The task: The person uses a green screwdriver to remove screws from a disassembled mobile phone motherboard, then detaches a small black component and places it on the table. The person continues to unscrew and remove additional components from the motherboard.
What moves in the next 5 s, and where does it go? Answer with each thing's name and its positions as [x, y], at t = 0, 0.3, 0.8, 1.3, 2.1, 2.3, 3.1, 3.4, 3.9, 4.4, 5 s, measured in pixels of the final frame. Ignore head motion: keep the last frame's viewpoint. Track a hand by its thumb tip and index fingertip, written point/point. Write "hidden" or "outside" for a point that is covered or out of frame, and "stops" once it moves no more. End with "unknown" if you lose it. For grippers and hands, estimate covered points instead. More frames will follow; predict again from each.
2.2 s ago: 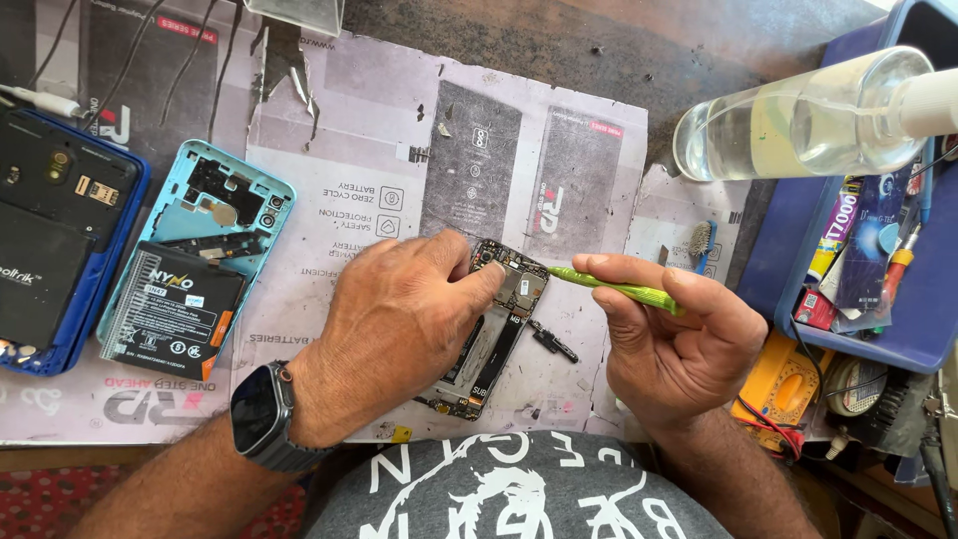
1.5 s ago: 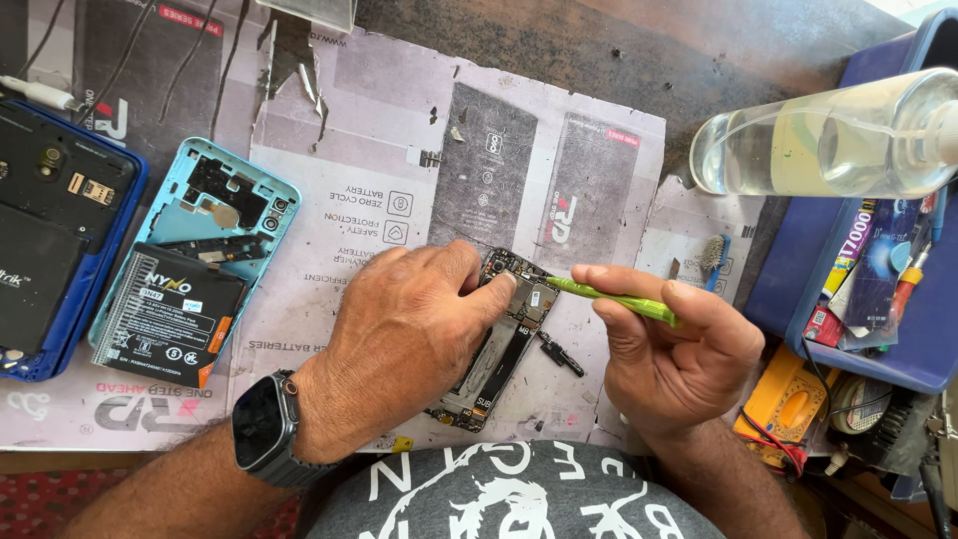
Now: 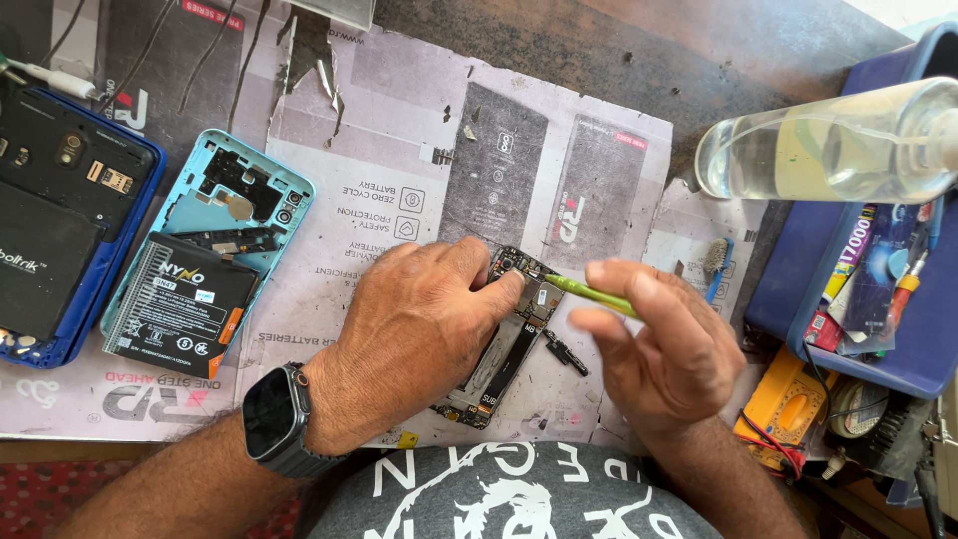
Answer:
green screwdriver: [591, 293] [582, 303] [565, 319] [586, 315] hidden hidden hidden [600, 303] hidden hidden hidden
disassembled phone with motherboard: [500, 340] [497, 345] [505, 358] [512, 357] [517, 347] [517, 344] [517, 343] [514, 344] [512, 345] [507, 343] [514, 354]
left hand: [490, 311]/[511, 287] [493, 299]/[526, 274] [494, 318]/[514, 297] [508, 325]/[526, 300] [510, 315]/[526, 288] [507, 314]/[524, 284] [515, 316]/[527, 287] [513, 314]/[526, 283] [508, 314]/[524, 283] [504, 313]/[522, 280] [513, 320]/[526, 291]
right hand: [585, 317]/[642, 277] [581, 301]/[583, 281] [577, 328]/[590, 294] [602, 336]/[627, 311] [598, 325]/[620, 319] [597, 326]/[627, 314] [590, 329]/[629, 303] [604, 323]/[635, 286] [602, 329]/[630, 305] [590, 328]/[624, 303] [587, 318]/[617, 291]

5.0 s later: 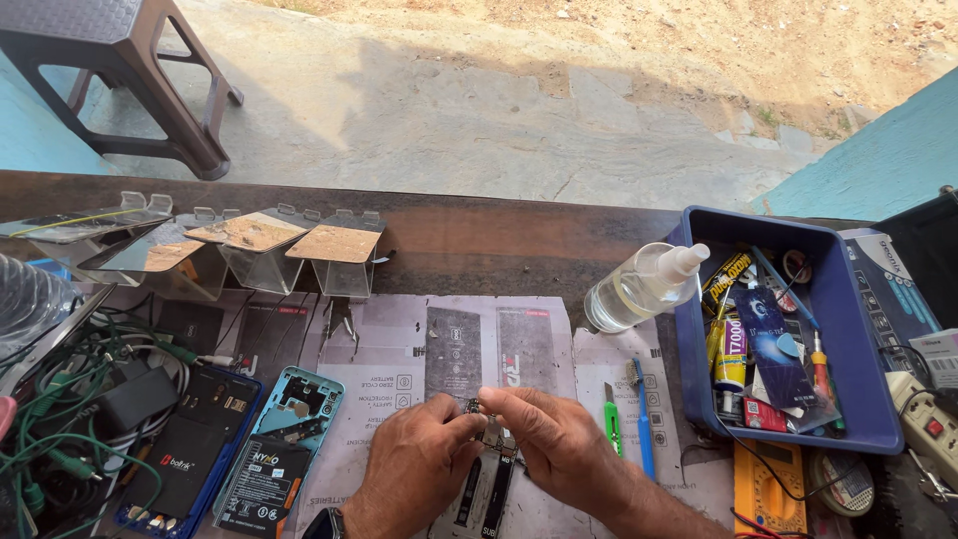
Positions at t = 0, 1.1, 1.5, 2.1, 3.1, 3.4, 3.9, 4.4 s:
green screwdriver: hidden hidden hidden hidden hidden [607, 415] [566, 374] [566, 374]
disassembled phone with motherboard: [485, 476] [483, 476] [494, 464] [495, 470] [477, 490] [485, 475] [485, 458] [470, 449]
small black phone component: [534, 475] [534, 475] [534, 475] [534, 475] [534, 475] [534, 475] [534, 475] [525, 449]
left hand: [478, 450]/[481, 426] [477, 448]/[481, 425] [481, 445]/[488, 411] [493, 447]/[494, 415] [472, 459]/[480, 438] [483, 460]/[483, 420] [479, 448]/[476, 395] [474, 445]/[468, 385]
right hand: [504, 422]/[488, 388] [505, 414]/[494, 377] [523, 406]/[513, 374] [521, 407]/[518, 365] [493, 426]/[488, 401] [602, 435]/[624, 419] [586, 449]/[591, 435] [535, 461]/[537, 448]

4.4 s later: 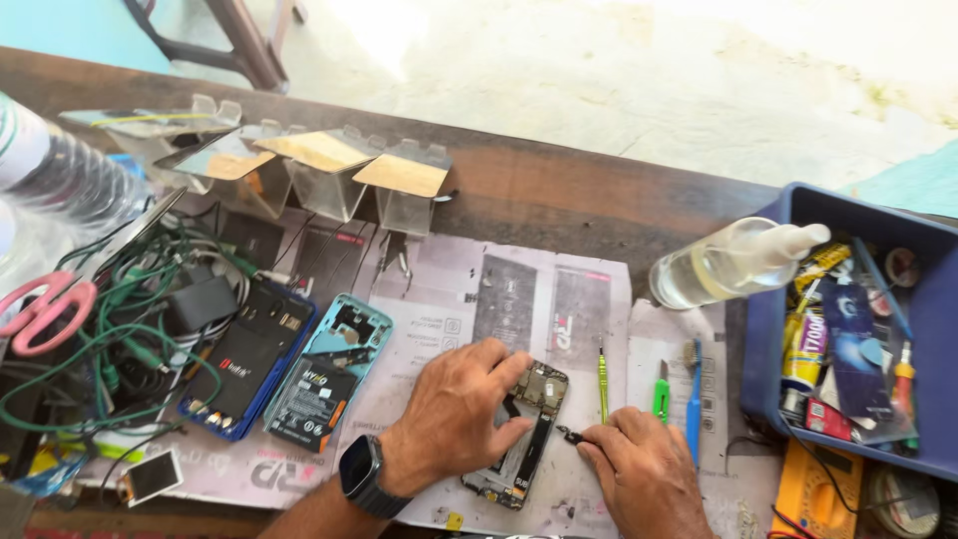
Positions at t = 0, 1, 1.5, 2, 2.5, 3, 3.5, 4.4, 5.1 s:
disassembled phone with motherboard: [521, 434] [578, 363] [558, 421] [544, 424] [568, 420] [582, 427] [572, 431] [577, 437] [568, 436]
small black phone component: [576, 437] [668, 346] [634, 413] [615, 426] [597, 452] [575, 444] [599, 458] [596, 447] [618, 443]
left hand: [524, 429]/[526, 363] [562, 370]/[589, 290] [541, 430]/[561, 347] [533, 430]/[519, 343] [543, 465]/[515, 353] [551, 427]/[518, 365] [536, 485]/[522, 417] [537, 443]/[521, 395] [559, 396]/[569, 383]
right hand: [583, 449]/[587, 436] [677, 365]/[673, 347] [639, 425]/[646, 416] [624, 441]/[627, 422] [620, 469]/[619, 459] [594, 459]/[595, 448] [615, 465]/[613, 454] [610, 456]/[605, 456] [629, 452]/[623, 447]

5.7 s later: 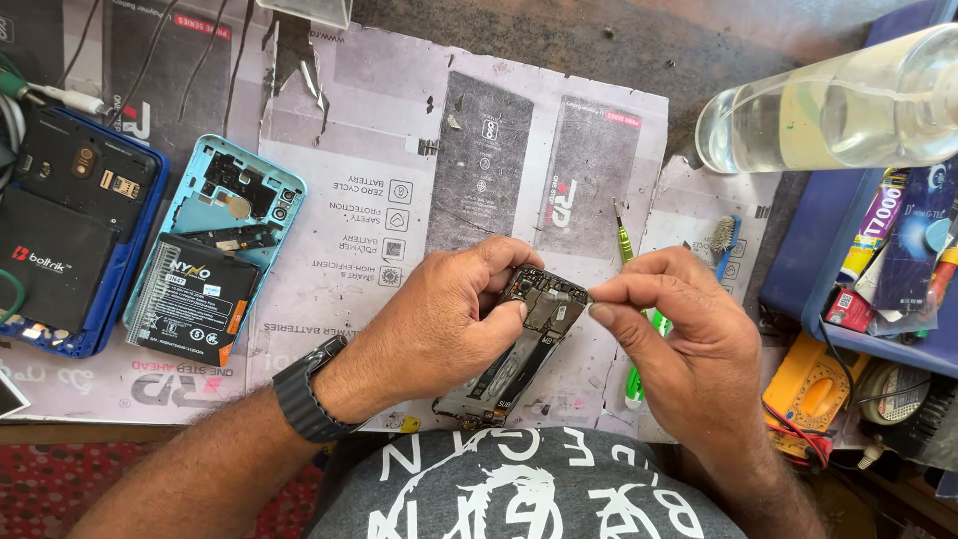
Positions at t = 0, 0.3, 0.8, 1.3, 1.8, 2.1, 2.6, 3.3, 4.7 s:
disassembled phone with motherboard: [516, 352] [512, 350] [510, 356] [511, 353] [520, 346] [519, 352] [515, 358] [520, 352] [539, 375]
small black phone component: [576, 296] [553, 286] [544, 286] [559, 288] [560, 287] [554, 294] [553, 301] [556, 295] [561, 335]
left hand: [519, 308]/[538, 275] [515, 303]/[535, 277] [509, 289]/[537, 291] [528, 280]/[535, 285] [525, 279]/[538, 277] [528, 289]/[539, 288] [536, 295]/[543, 298] [535, 289]/[541, 290] [531, 338]/[535, 326]
right hand: [593, 314]/[598, 292] [582, 308]/[580, 285] [572, 306]/[571, 280] [575, 314]/[582, 277] [583, 321]/[571, 278] [580, 315]/[567, 299] [575, 320]/[564, 306] [578, 319]/[557, 300] [596, 350]/[583, 335]

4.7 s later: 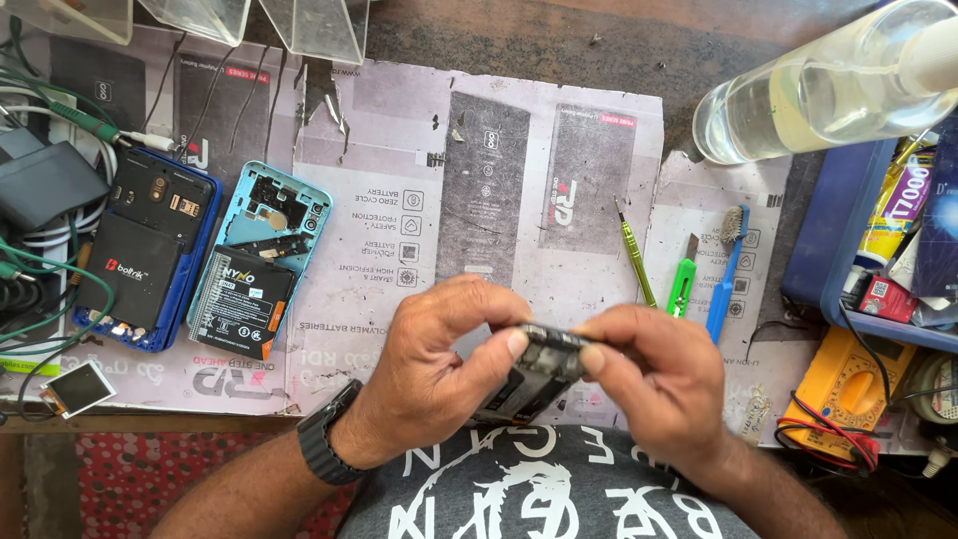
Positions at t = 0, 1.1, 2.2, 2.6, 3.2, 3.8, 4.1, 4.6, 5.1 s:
green screwdriver: [636, 258] [636, 258] [636, 258] [722, 304] [794, 272] [785, 324] [815, 399] [749, 371] [688, 340]
disassembled phone with motherboard: [531, 374] [531, 318] [535, 312] [534, 311] [518, 364] [506, 329] [511, 333] [499, 320] [512, 334]
small black phone component: [552, 335] [550, 293] [546, 293] [542, 294] [538, 302] [533, 273] [541, 277] [517, 257] [518, 272]
left hand: [518, 337]/[521, 325] [542, 343]/[538, 287] [549, 348]/[532, 288] [544, 354]/[533, 291] [490, 308]/[492, 248] [508, 391]/[481, 293] [511, 393]/[483, 298] [512, 377]/[465, 290] [533, 398]/[471, 308]
right hand: [591, 351]/[580, 337] [647, 301]/[668, 275] [649, 346]/[633, 329] [702, 365]/[714, 322] [804, 311]/[807, 262] [757, 342]/[761, 329] [807, 414]/[797, 369] [731, 385]/[747, 354] [657, 362]/[673, 341]

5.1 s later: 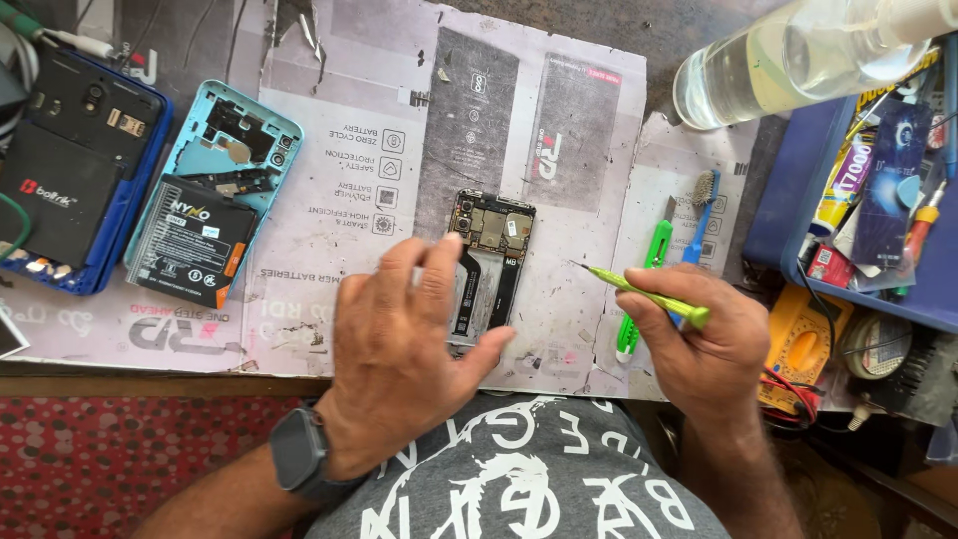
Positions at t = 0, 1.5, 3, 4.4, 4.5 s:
green screwdriver: [647, 292] [633, 289] [694, 310] [655, 306] [652, 318]
disassembled phone with motherboard: [485, 275] [481, 295] stops
left hand: [507, 337]/[449, 238] [424, 301]/[403, 256] [417, 306]/[397, 257] [416, 308]/[395, 259] [421, 298]/[400, 250]
right hand: [630, 299]/[645, 279] [605, 285]/[617, 251] [672, 268]/[680, 241] [659, 309]/[646, 281] [665, 324]/[651, 286]

